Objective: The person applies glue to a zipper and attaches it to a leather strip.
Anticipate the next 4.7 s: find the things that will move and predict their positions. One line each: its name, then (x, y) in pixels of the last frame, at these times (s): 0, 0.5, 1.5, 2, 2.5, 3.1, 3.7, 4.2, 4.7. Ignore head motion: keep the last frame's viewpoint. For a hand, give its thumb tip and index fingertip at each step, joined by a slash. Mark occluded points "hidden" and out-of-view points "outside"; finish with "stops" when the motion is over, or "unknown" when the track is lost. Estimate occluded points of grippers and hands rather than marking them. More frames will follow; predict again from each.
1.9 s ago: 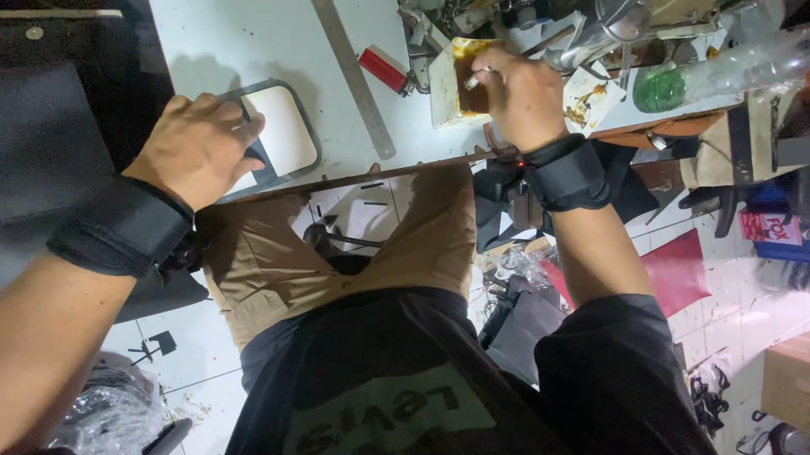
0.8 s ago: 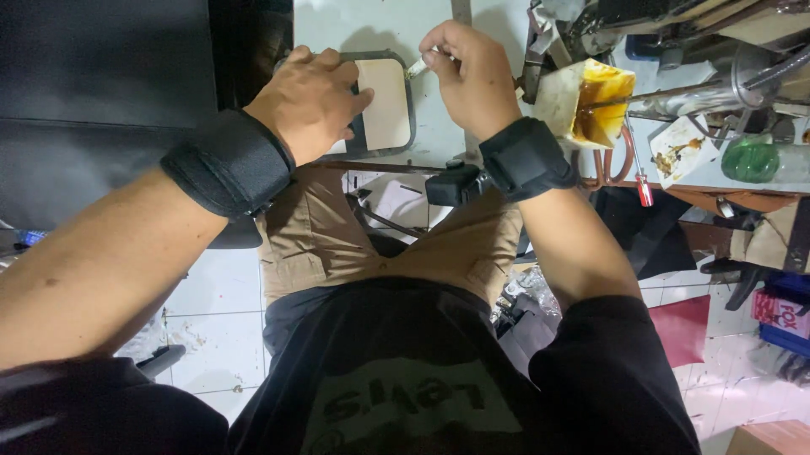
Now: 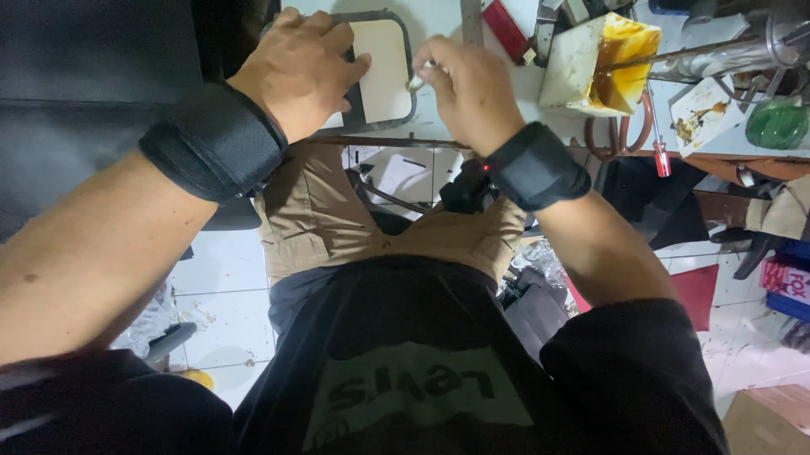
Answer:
small white glue brush: (420, 78) (423, 96) (419, 48) (638, 70) (613, 71) (561, 78) outside (404, 6) (408, 39)
left hand: (340, 103)/(365, 48) (341, 105)/(363, 52) (346, 100)/(363, 55) (360, 71)/(344, 65) (357, 59)/(335, 56) (351, 81)/(341, 60) (352, 110)/(362, 63) stops
right hand: (425, 69)/(420, 66) (425, 96)/(421, 89) (426, 40)/(420, 33) (653, 63)/(649, 57) (624, 64)/(616, 57) (574, 73)/(564, 60) outside outside (408, 43)/(401, 38)

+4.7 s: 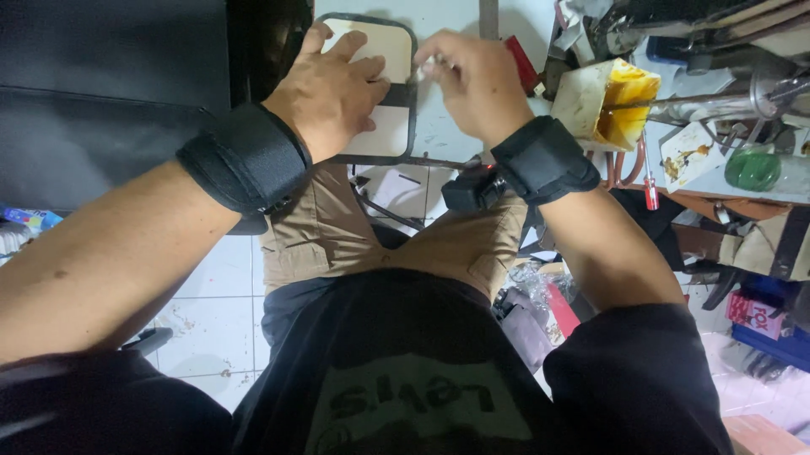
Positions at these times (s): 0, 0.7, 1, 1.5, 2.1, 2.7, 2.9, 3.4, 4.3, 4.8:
cream panel with black border and center band: (364, 91) (363, 90) (362, 89) (364, 92) (366, 90) (363, 90) (360, 90) (361, 87) (366, 60) (356, 62)
small white glue brush: (427, 67) (419, 55) (416, 89) (414, 22) (418, 81) (412, 86) (412, 96) (414, 93) (622, 99) (620, 124)
right hand: (426, 71)/(420, 65) (423, 50)/(417, 46) (417, 88)/(408, 81) (419, 13)/(413, 7) (422, 77)/(413, 71) (423, 83)/(408, 75) (417, 94)/(409, 88) (421, 89)/(412, 82) (636, 93)/(626, 85) (634, 113)/(626, 106)

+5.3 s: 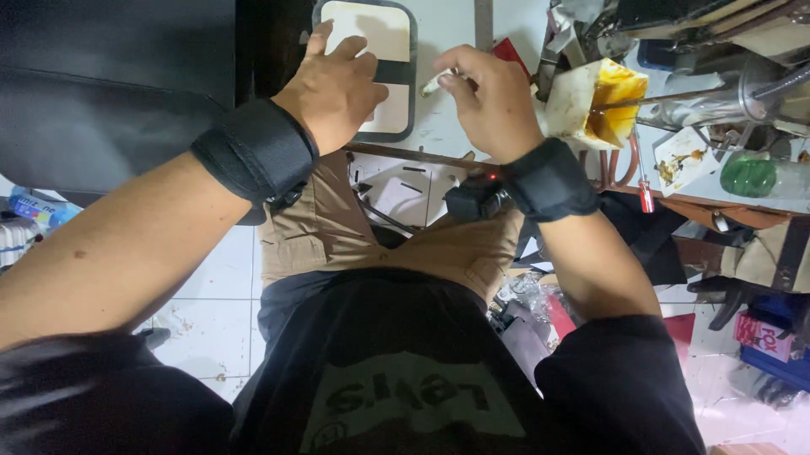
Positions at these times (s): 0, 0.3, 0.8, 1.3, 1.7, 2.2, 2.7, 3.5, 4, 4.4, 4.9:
small white glue brush: (437, 82) (424, 73) (417, 118) (435, 89) (426, 82) (407, 131) (400, 131) (412, 122) (409, 100) (406, 81) (411, 121)
right hand: (440, 74)/(435, 67) (427, 71)/(423, 61) (420, 118)/(415, 112) (443, 86)/(442, 77) (434, 77)/(431, 69) (417, 129)/(405, 119) (415, 135)/(403, 127) (427, 135)/(411, 121) (422, 77)/(413, 67) (422, 83)/(409, 68) (418, 125)/(407, 116)

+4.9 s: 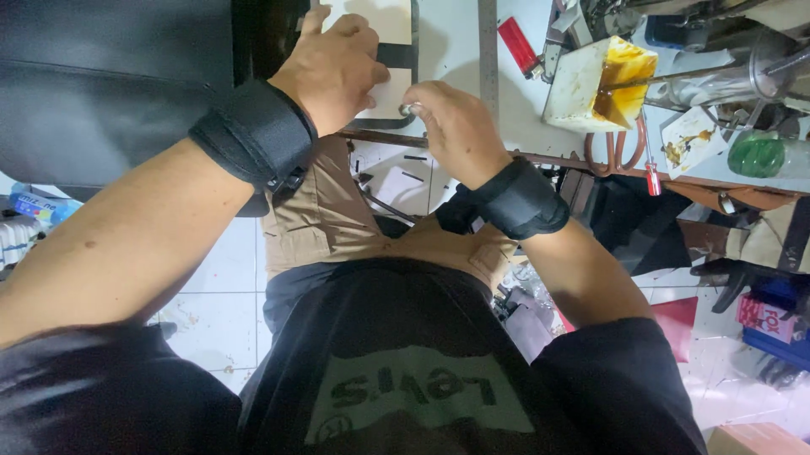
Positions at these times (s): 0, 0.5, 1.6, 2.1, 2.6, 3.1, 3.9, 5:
cream panel with black border and center band: (367, 54) (366, 50) (348, 23) (349, 22) outside outside stops
small white glue brush: (411, 107) (442, 103) (506, 110) (508, 117) (544, 123) (564, 143) (601, 157) (597, 171)
left hand: (367, 102)/(382, 77) (371, 98)/(386, 75) (350, 53)/outside (348, 30)/outside outside outside outside outside
right hand: (418, 111)/(407, 101) (453, 107)/(442, 98) (518, 111)/(515, 100) (517, 121)/(515, 108) (551, 134)/(551, 117) (570, 154)/(571, 140) (605, 167)/(607, 154) (601, 178)/(603, 167)

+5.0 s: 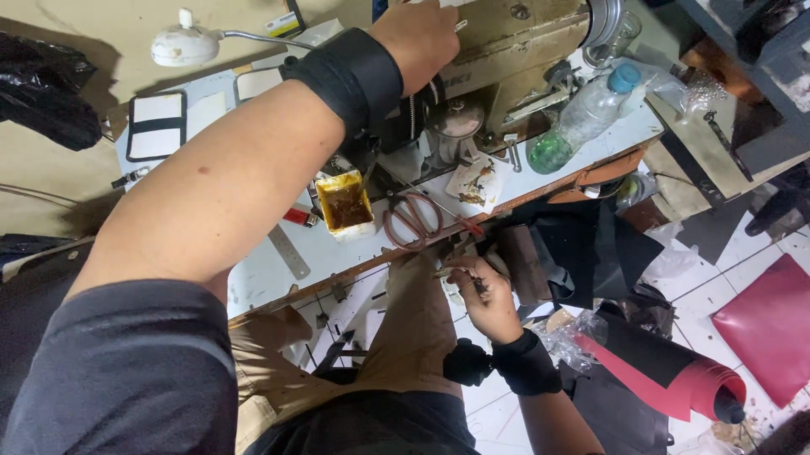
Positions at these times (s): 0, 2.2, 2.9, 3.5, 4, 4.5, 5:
small white glue brush: (448, 272) (396, 285) (297, 285) (289, 308) (300, 308) (328, 308) (328, 304)
black zipper with silver teeth: (411, 107) (92, 332) (143, 314) (143, 321) (191, 296) (232, 294) (227, 299)
left hand: (424, 54)/(433, 53) (35, 299)/(36, 269) (164, 304)/(146, 275) (155, 306)/(131, 278) (188, 270)/(171, 255) (212, 280)/(156, 250) (240, 313)/(208, 267)
right hand: (455, 274)/(450, 265) (407, 284)/(401, 275) (302, 277)/(295, 273) (290, 297)/(284, 295) (302, 299)/(297, 294) (330, 294)/(321, 296) (326, 291)/(321, 291)

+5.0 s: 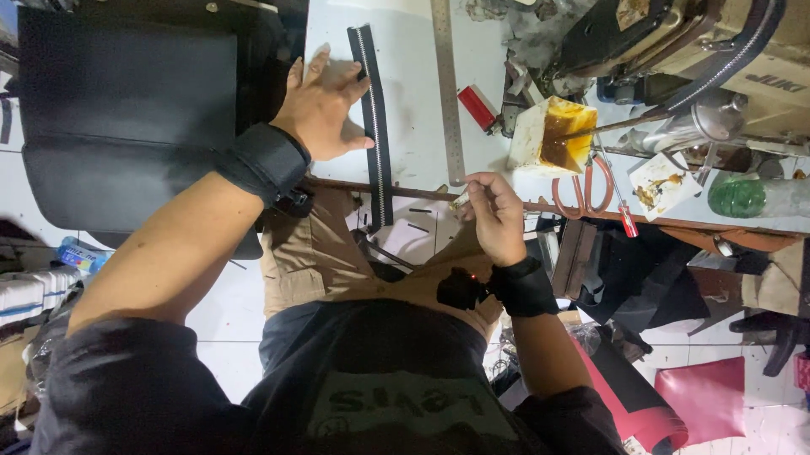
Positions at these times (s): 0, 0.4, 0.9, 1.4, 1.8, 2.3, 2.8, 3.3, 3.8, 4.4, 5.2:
small white glue brush: (463, 197) (474, 183) (476, 175) (455, 180) (466, 185) (468, 184) (468, 184) (469, 186) stops
black zipper with silver teeth: (375, 125) (373, 131) (376, 129) (374, 129) (372, 126) (373, 129) (349, 20) (359, 15) (391, 101) (366, 125) (357, 119)
left hand: (367, 145)/(365, 78) (364, 166)/(364, 86) (369, 173)/(364, 85) (370, 169)/(355, 76) (371, 168)/(352, 75) (360, 190)/(378, 152) (352, 80)/(348, 86) (357, 75)/(361, 73) (363, 94)/(370, 88) (354, 143)/(371, 137) (352, 97)/(355, 67)
right hand: (472, 185)/(464, 182) (486, 176)/(479, 167) (486, 172)/(483, 157) (464, 175)/(459, 164) (474, 181)/(470, 168) (475, 181)/(474, 169) (476, 182)/(473, 168) (477, 183)/(473, 169) (480, 184)/(478, 169) (484, 187)/(482, 174) (483, 187)/(482, 181)

